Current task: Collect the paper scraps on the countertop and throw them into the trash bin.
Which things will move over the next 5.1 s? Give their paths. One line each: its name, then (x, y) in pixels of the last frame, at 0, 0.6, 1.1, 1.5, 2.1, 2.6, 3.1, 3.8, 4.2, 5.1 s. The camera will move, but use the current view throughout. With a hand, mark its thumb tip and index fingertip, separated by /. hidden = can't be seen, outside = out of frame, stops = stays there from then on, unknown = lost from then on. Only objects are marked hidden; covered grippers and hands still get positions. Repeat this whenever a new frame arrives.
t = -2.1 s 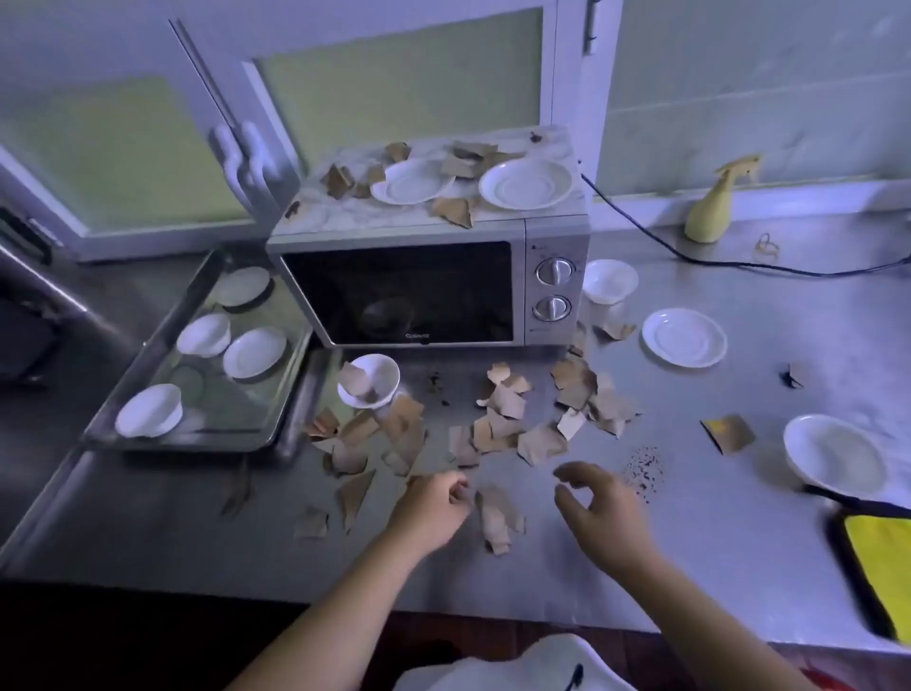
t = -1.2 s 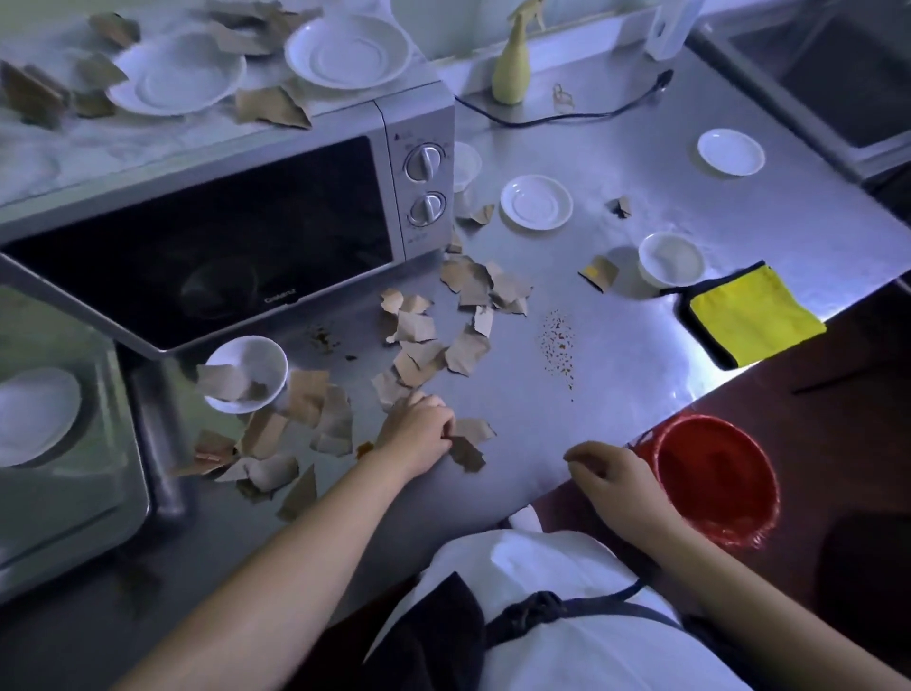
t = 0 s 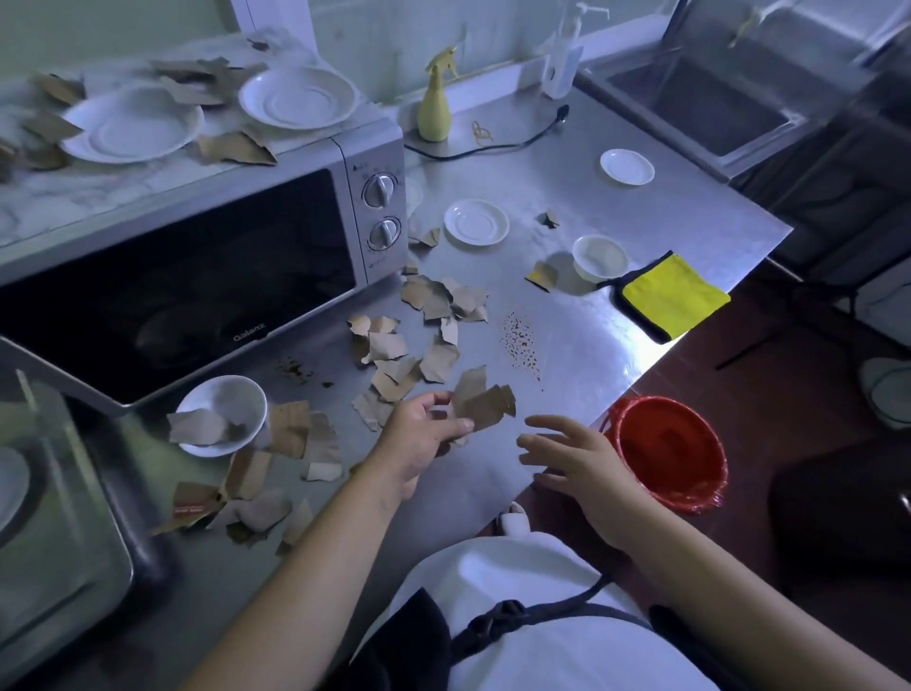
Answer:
bunch of brown paper scraps: (481, 402) (491, 440) (503, 465) (497, 457) (586, 366) (591, 345) (562, 358) (588, 349) (608, 333) (714, 343)
pale brown paper scrap: (438, 360) (438, 360) (438, 360) (438, 360) (441, 357) (439, 357) (548, 360) (571, 347) (593, 329) hidden
left hand: (472, 426)/(465, 400) (497, 463)/(485, 431) (492, 468)/(490, 450) (493, 456)/(494, 445) (454, 366)/(424, 361) (435, 373)/(438, 367) (528, 355)/(544, 335) (580, 360)/(574, 341) (597, 341)/(596, 320) (544, 289)/(540, 272)
right hand: (519, 436)/(522, 422) (509, 435)/(509, 429) (519, 465)/(517, 427) (520, 451)/(513, 449) (608, 366)/(610, 359) (605, 344)/(610, 337) (571, 347)/(582, 341) (597, 342)/(603, 332) (618, 331)/(618, 326) (729, 344)/(732, 327)

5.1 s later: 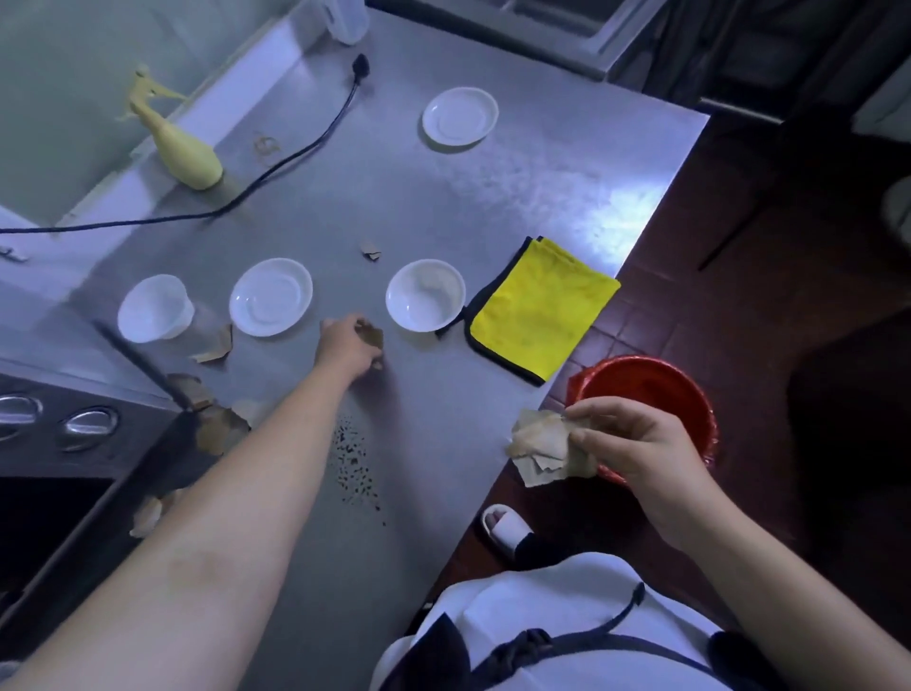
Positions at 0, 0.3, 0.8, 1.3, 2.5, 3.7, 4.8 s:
bunch of brown paper scraps: (548, 446) (533, 438) (447, 430) (353, 500) outside outside outside
brown scrap with yellow patch: (369, 339) (359, 363) (434, 430) (349, 506) outside hidden hidden
left hand: (374, 359)/(368, 332) (348, 356)/(351, 350) (419, 442)/(403, 441) (339, 500)/(309, 507) outside outside outside
right hand: (571, 439)/(568, 416) (556, 429)/(552, 412) (462, 411)/(456, 401) (379, 480)/(359, 473) (193, 676)/(154, 690) outside outside

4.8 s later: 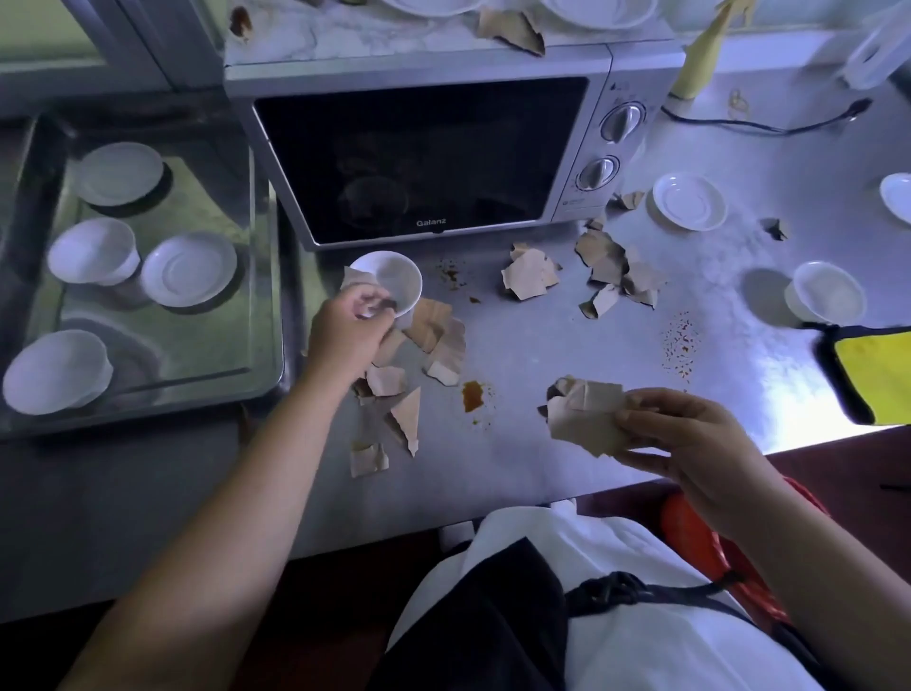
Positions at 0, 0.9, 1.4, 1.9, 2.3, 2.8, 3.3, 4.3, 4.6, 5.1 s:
bunch of brown paper scraps: (587, 416) (625, 429) (580, 423) (550, 427) (575, 416) (569, 410) (518, 445) (500, 469) (492, 475) (494, 486)
grey-brown paper scrap: (360, 285) (383, 291) (535, 405) (540, 421) (555, 414) hidden hidden hidden hidden hidden
left hand: (392, 311)/(395, 296) (372, 288)/(373, 279) (533, 393)/(547, 383) (497, 435)/(521, 427) (557, 425)/(555, 413) (553, 419)/(535, 394) (511, 452)/(492, 436) (487, 477)/(472, 470) (476, 485)/(459, 475) (477, 490)/(472, 468)
right hand: (617, 421)/(615, 412) (665, 445)/(651, 431) (607, 426)/(594, 413) (571, 424)/(566, 420) (592, 406)/(582, 406) (593, 412)/(574, 398) (554, 425)/(539, 415) (534, 448)/(522, 443) (523, 463)/(521, 467) (517, 462)/(510, 463)

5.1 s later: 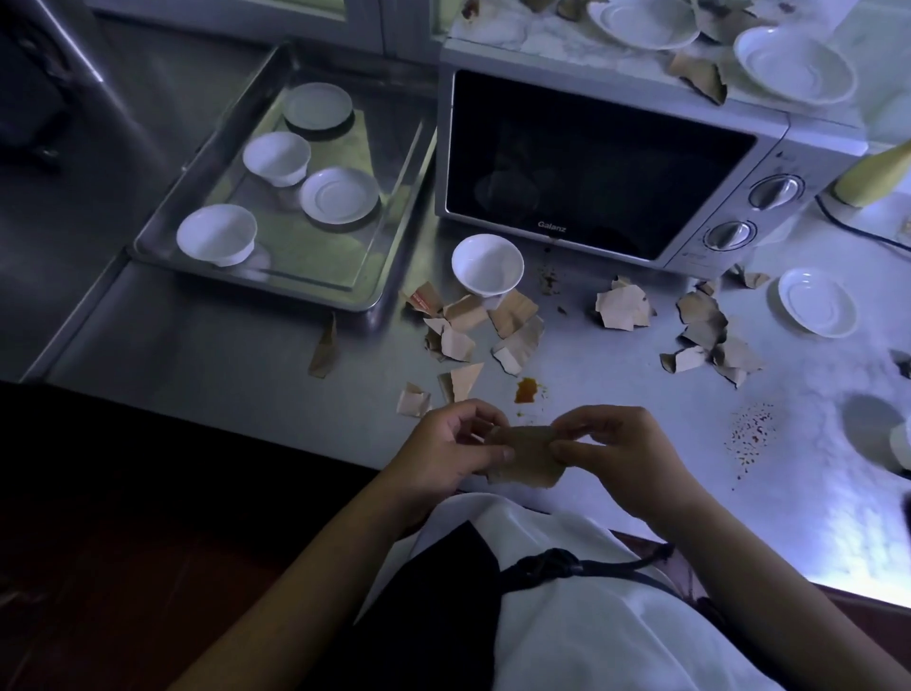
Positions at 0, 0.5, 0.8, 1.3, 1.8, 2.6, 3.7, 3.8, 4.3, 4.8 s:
bunch of brown paper scraps: (525, 454) (601, 422) (626, 413) (627, 403) (639, 427) (579, 442) (491, 416) (486, 411) (465, 400) (447, 397)
small square paper scrap: (413, 402) (415, 402) (425, 390) (623, 423) (630, 430) hidden hidden hidden hidden hidden
narrow dark paper scrap: (325, 349) (325, 349) (325, 349) (325, 349) (325, 349) (325, 349) (315, 342) (312, 340) (321, 335) (457, 382)
left hand: (508, 453)/(513, 430) (414, 406)/(406, 394) (431, 392)/(416, 399) (614, 415)/(623, 397) (624, 420)/(621, 411) (565, 430)/(556, 403) (320, 351)/(311, 353) (318, 352)/(314, 357) (327, 372)/(315, 359) (418, 391)/(414, 379)
right hand: (554, 445)/(549, 439) (633, 428)/(630, 418) (659, 418)/(656, 411) (641, 404)/(632, 401) (653, 429)/(643, 419) (598, 446)/(590, 443) (503, 434)/(503, 424) (501, 427)/(500, 418) (482, 419)/(477, 410) (463, 412)/(458, 408)

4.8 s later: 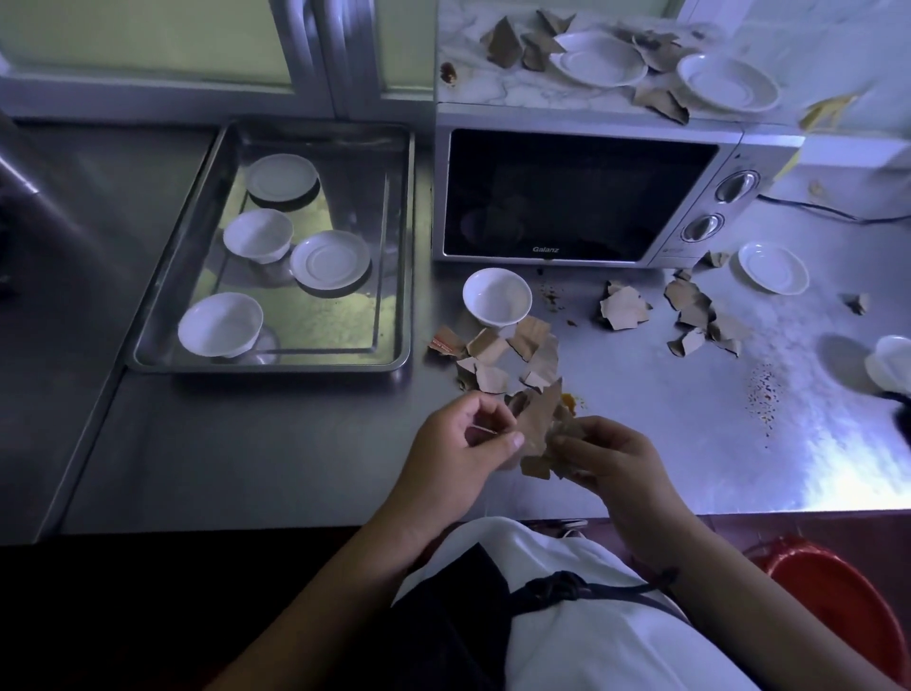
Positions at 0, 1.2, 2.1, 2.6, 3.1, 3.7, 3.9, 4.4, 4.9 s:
bunch of brown paper scraps: (542, 435) (655, 478) (711, 414) (763, 419) (807, 403) (848, 419) (836, 418) (857, 410) (830, 406)
triangular brown paper scrap: hidden (505, 415) (697, 405) (735, 410) (790, 389) (836, 412) (823, 411) (841, 403) hidden
long pale paper scrap: (541, 363) (541, 363) (541, 363) (541, 363) (541, 363) (541, 363) (538, 365) (560, 365) (831, 386)
left hand: (517, 436)/(514, 425) (511, 410)/(493, 395) (715, 398)/(718, 382) (754, 410)/(754, 409) (570, 389)/(564, 387) (553, 381)/(523, 373) (548, 376)/(530, 376) (546, 373)/(553, 369) (823, 404)/(863, 389)
right hand: (553, 444)/(551, 442) (657, 490)/(663, 486) (716, 419)/(718, 419) (763, 422)/(765, 428) (824, 411)/(813, 405) (858, 429)/(859, 420) (849, 428)/(845, 420) (870, 421)/(866, 412) (825, 411)/(837, 411)

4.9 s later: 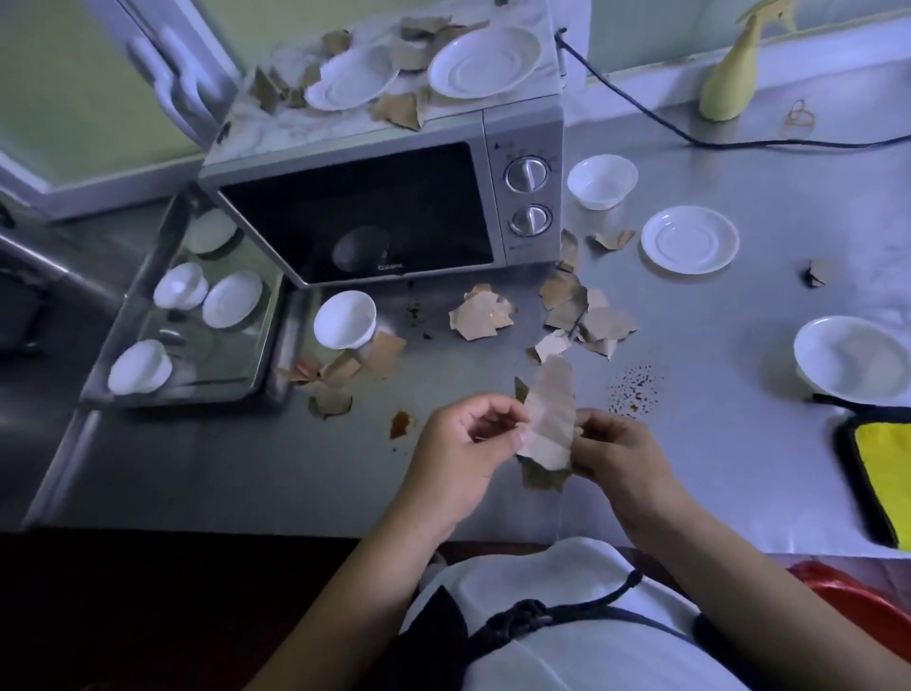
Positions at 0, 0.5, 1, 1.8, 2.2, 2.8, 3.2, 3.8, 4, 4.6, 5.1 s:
bunch of brown paper scraps: (547, 437) (527, 418) (461, 416) (385, 470) (333, 472) (309, 487) (319, 498) (330, 510) (334, 513) (365, 531) (373, 521)
long pale paper scrap: (549, 413) (516, 407) (468, 403) hidden hidden hidden hidden hidden hidden hidden hidden
small cluster of paper scraps: (330, 402) (330, 402) (330, 402) (330, 396) (290, 403) (294, 438) (303, 423) (328, 389) (328, 386) (340, 391) (336, 397)
left hand: (523, 437)/(533, 423) (485, 424)/(503, 408) (383, 401)/(384, 396) (309, 389)/(313, 378) (281, 406)/(275, 403) (284, 444)/(280, 443) (294, 431)/(286, 426) (314, 407)/(308, 402) (323, 401)/(315, 390) (331, 407)/(339, 390) (322, 407)/(344, 387)
right hand: (545, 443)/(548, 443) (541, 426)/(537, 421) (469, 423)/(471, 420) (388, 480)/(393, 466) (339, 479)/(337, 466) (314, 496)/(312, 482) (322, 508)/(327, 494) (332, 524)/(338, 509) (336, 527)/(343, 512) (364, 542)/(375, 528) (375, 532)/(383, 519)

